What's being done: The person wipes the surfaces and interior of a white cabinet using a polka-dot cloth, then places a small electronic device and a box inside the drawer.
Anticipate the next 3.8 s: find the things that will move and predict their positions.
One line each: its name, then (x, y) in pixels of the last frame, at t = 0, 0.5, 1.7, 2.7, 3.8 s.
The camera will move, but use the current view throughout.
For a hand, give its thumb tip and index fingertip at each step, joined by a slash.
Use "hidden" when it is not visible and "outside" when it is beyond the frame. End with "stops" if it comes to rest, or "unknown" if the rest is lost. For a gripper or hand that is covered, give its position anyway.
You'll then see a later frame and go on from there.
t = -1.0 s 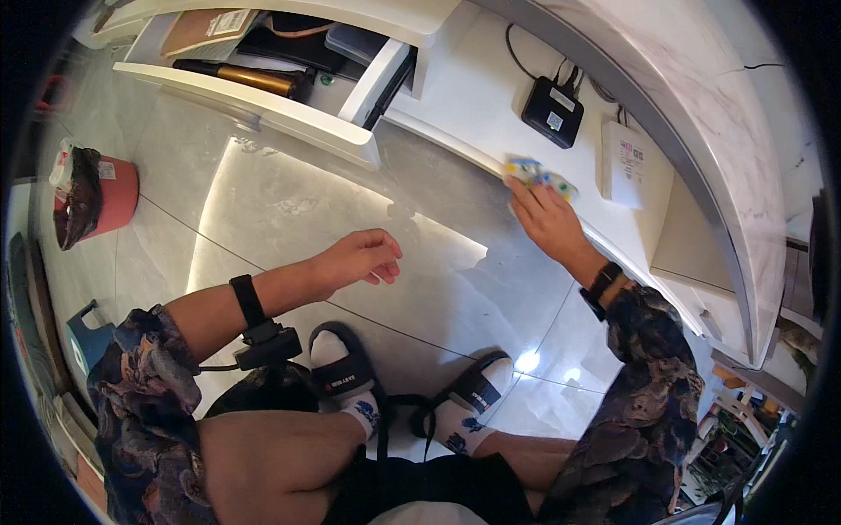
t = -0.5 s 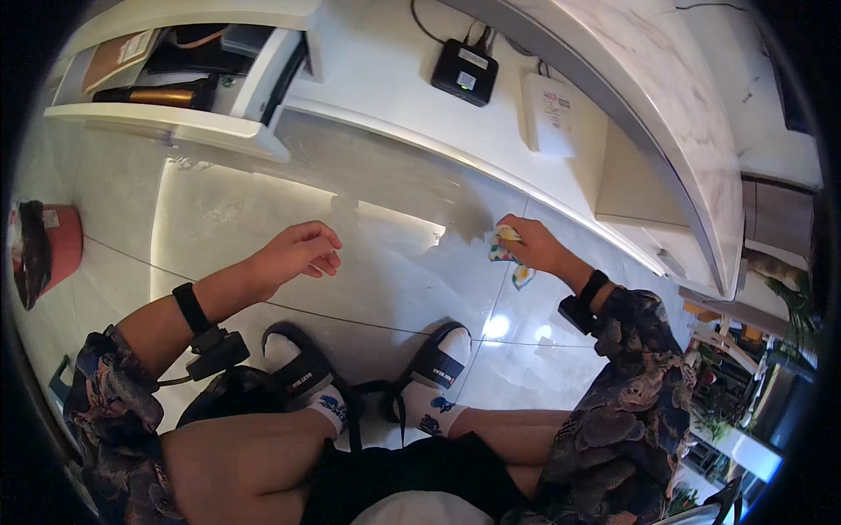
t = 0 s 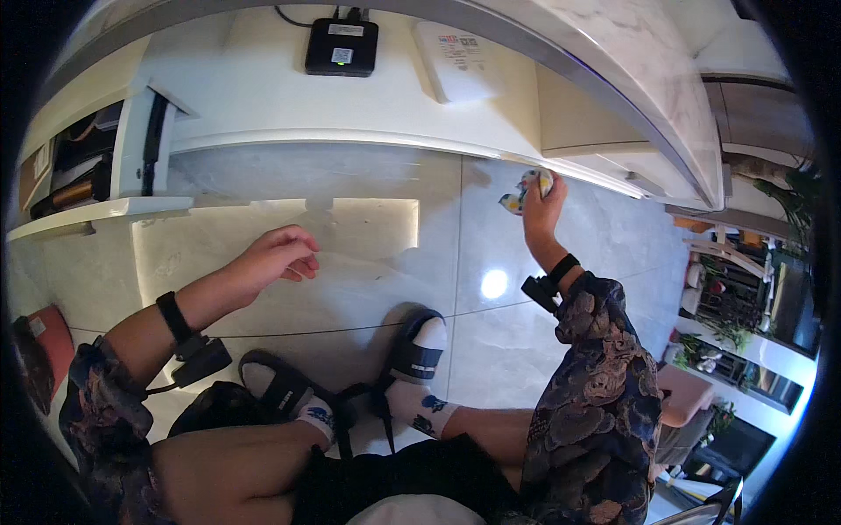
polka-dot cloth: (527, 192) (330, 146) (250, 162) hidden hidden
left hand: (305, 248)/(312, 253) (272, 263)/(281, 265) (244, 243)/(249, 248) (258, 256)/(259, 218) (241, 239)/(249, 224)
right hand: (529, 179)/(538, 171) (323, 163)/(324, 136) (269, 164)/(237, 148) unknown

